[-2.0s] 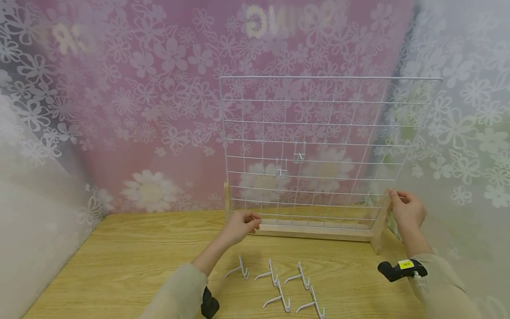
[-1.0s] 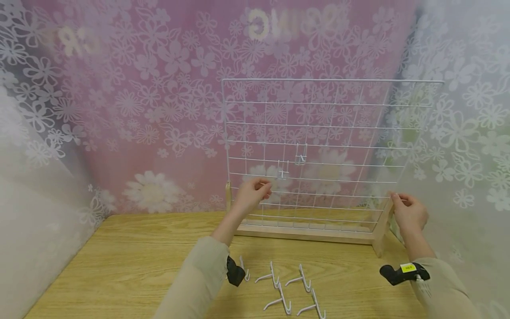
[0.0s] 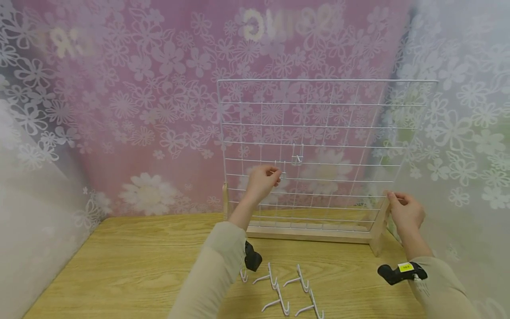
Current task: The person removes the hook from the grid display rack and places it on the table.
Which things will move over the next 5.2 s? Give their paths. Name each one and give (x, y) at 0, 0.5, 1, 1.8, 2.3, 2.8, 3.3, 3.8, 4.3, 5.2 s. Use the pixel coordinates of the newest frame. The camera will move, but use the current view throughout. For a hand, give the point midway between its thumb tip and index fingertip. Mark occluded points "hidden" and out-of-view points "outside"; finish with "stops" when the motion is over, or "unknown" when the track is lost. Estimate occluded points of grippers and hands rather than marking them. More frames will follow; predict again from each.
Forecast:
white metal hook: (280, 172) (282, 173) (282, 170) (276, 183) (268, 197) (264, 210) (261, 221) (254, 234) (251, 252) (248, 286)
left hand: (286, 172) (290, 172) (288, 172) (278, 187) (270, 200) (266, 213) (263, 223) (255, 237) (252, 255) (247, 287)

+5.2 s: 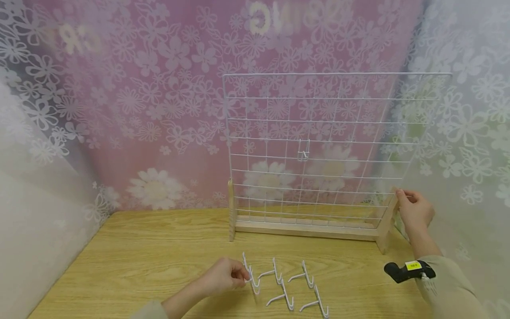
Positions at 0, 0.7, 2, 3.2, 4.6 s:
white metal hook: (253, 281) (253, 290) stops
left hand: (252, 282) (254, 292) (252, 292) (257, 235) (283, 182)

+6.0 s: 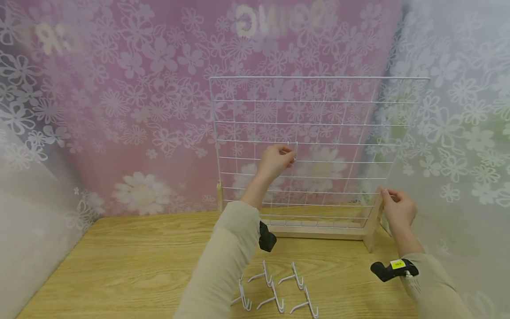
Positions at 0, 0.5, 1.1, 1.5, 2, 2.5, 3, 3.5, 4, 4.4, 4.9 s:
white metal hook: (292, 153) (293, 153) (291, 151) (281, 160) (271, 177) (263, 192) (251, 207) (238, 224) (221, 246) (215, 259) (215, 276)
left hand: (300, 154) (301, 154) (296, 154) (286, 164) (274, 183) (266, 199) (252, 210) (239, 228) (221, 248) (216, 261) (215, 276)

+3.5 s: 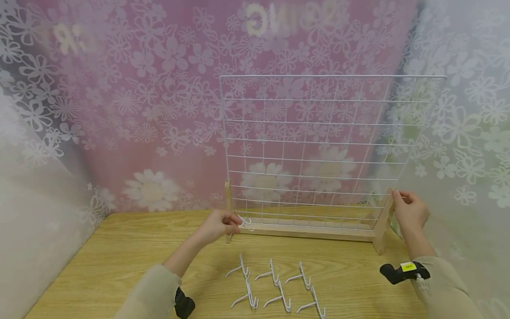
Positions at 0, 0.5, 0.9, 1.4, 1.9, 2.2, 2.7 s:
white metal hook: (245, 222) (229, 244) (223, 257) (222, 273) (222, 276) stops
left hand: (247, 226) (229, 246) (224, 259) (223, 273) (223, 277) stops

